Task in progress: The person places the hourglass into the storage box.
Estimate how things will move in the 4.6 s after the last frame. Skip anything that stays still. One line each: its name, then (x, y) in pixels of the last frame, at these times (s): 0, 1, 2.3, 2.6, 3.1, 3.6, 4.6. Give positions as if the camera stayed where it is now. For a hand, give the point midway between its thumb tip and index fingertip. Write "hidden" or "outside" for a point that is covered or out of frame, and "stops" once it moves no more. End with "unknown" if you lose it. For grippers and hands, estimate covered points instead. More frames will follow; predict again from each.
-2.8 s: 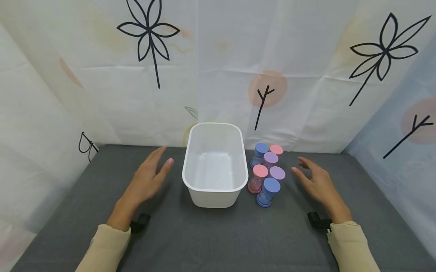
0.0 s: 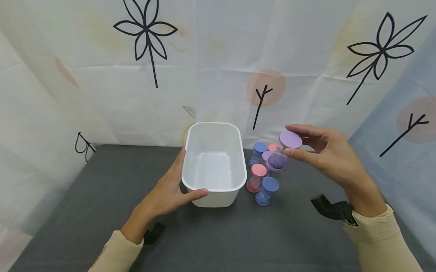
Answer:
purple hourglass: (283, 151) (210, 142) (208, 151) stops
right hand: (286, 141) (204, 132) (204, 144) (204, 143) (204, 143) (204, 136) (264, 156)

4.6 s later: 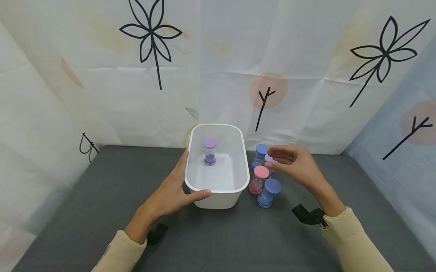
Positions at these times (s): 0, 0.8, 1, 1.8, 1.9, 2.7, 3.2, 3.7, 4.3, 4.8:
blue hourglass: (269, 193) (269, 193) (269, 192) (271, 193) (273, 191) (283, 176) (253, 148) (222, 130) (222, 142) (216, 150)
right hand: (267, 158) (274, 190) (271, 192) (272, 190) (274, 188) (288, 172) (256, 142) (220, 121) (218, 135) (213, 145)

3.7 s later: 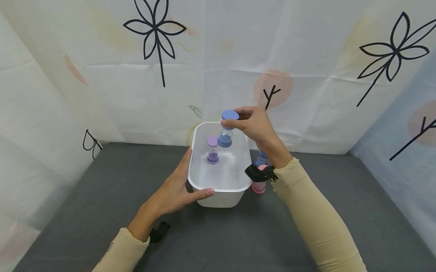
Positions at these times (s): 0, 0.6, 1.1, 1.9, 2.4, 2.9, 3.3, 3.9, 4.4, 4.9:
blue hourglass: (228, 129) (227, 141) (220, 148) (221, 152) stops
right hand: (224, 119) (222, 134) (216, 143) (218, 150) (219, 153) (220, 145) (223, 134) (262, 149) (269, 163) (265, 171)

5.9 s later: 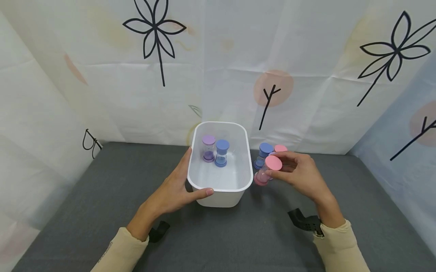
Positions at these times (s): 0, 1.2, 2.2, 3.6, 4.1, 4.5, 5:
pink hourglass: (267, 171) (260, 152) (214, 153) (211, 167) (214, 168) (216, 160) (206, 155)
right hand: (269, 165) (272, 153) (216, 148) (210, 162) (212, 163) (215, 155) (205, 150)

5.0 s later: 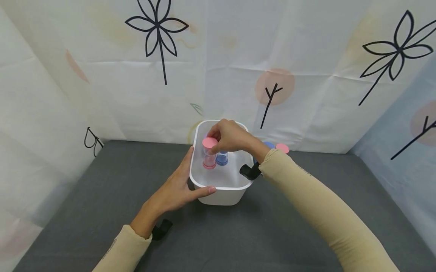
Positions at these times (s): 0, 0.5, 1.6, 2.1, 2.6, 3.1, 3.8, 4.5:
right hand: (207, 149) (205, 154) (210, 144) (232, 140) (267, 149) (282, 158) (273, 159) (276, 155)

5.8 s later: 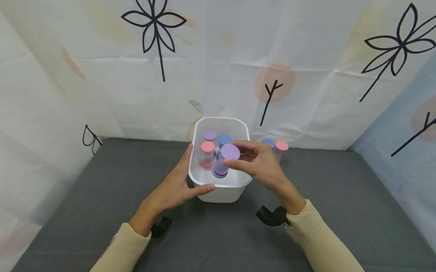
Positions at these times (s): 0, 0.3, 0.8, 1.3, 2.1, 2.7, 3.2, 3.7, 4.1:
purple hourglass: (225, 162) (211, 165) (208, 167) stops
right hand: (224, 157) (206, 160) (203, 164) (204, 164) (204, 159) (211, 146) (223, 160) (248, 148) (285, 135)

